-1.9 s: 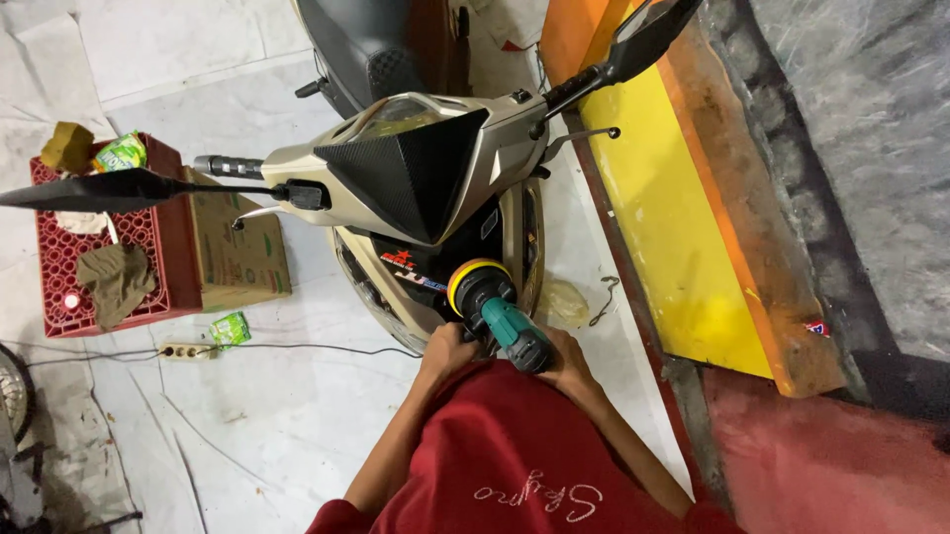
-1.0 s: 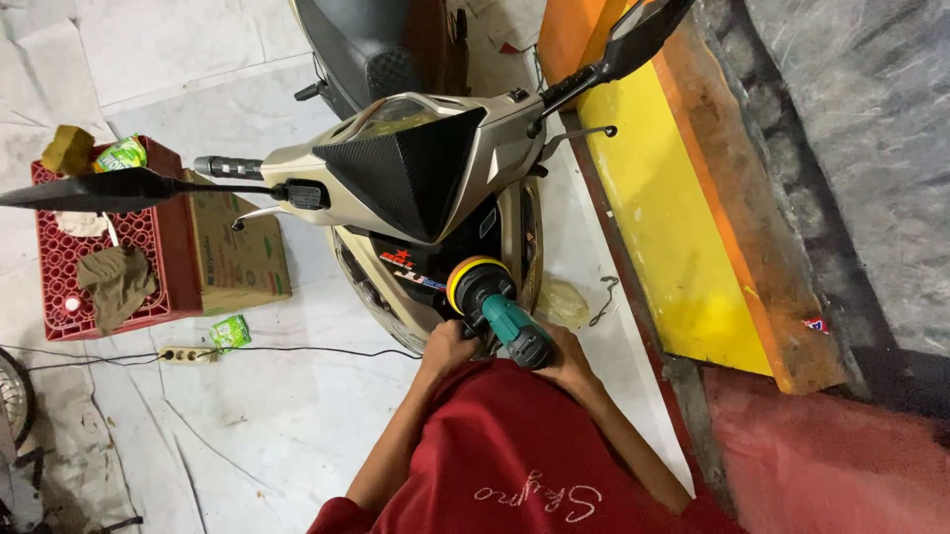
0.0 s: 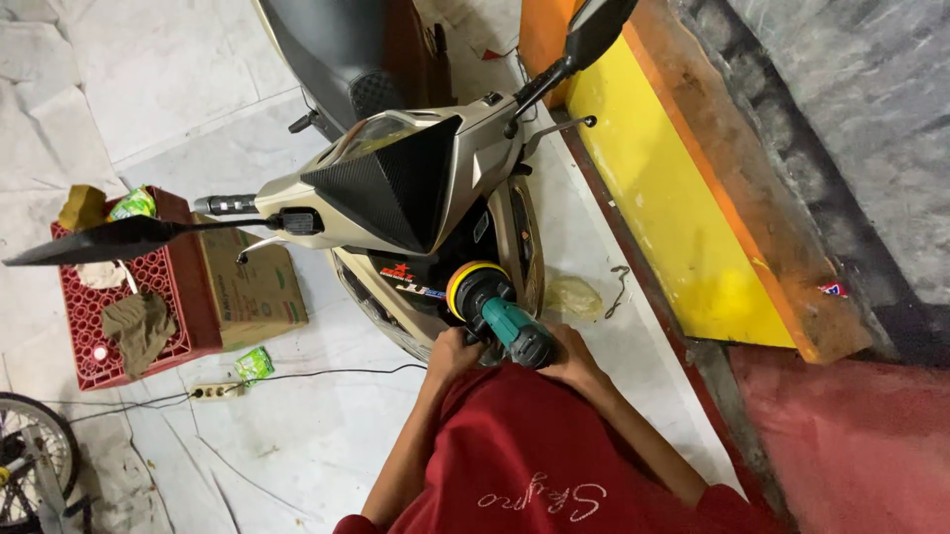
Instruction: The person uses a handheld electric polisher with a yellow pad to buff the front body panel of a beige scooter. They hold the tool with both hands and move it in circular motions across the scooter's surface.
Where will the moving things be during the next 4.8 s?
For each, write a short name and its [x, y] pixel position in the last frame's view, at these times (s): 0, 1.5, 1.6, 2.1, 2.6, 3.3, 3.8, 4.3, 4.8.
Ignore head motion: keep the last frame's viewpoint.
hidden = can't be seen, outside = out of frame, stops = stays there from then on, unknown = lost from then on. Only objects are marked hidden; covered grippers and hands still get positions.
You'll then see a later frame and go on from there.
teal electric polisher with yellow pad: [499, 311] [494, 317] [494, 316] [493, 317] [491, 315] [494, 316] [509, 315] [522, 321] [518, 324]

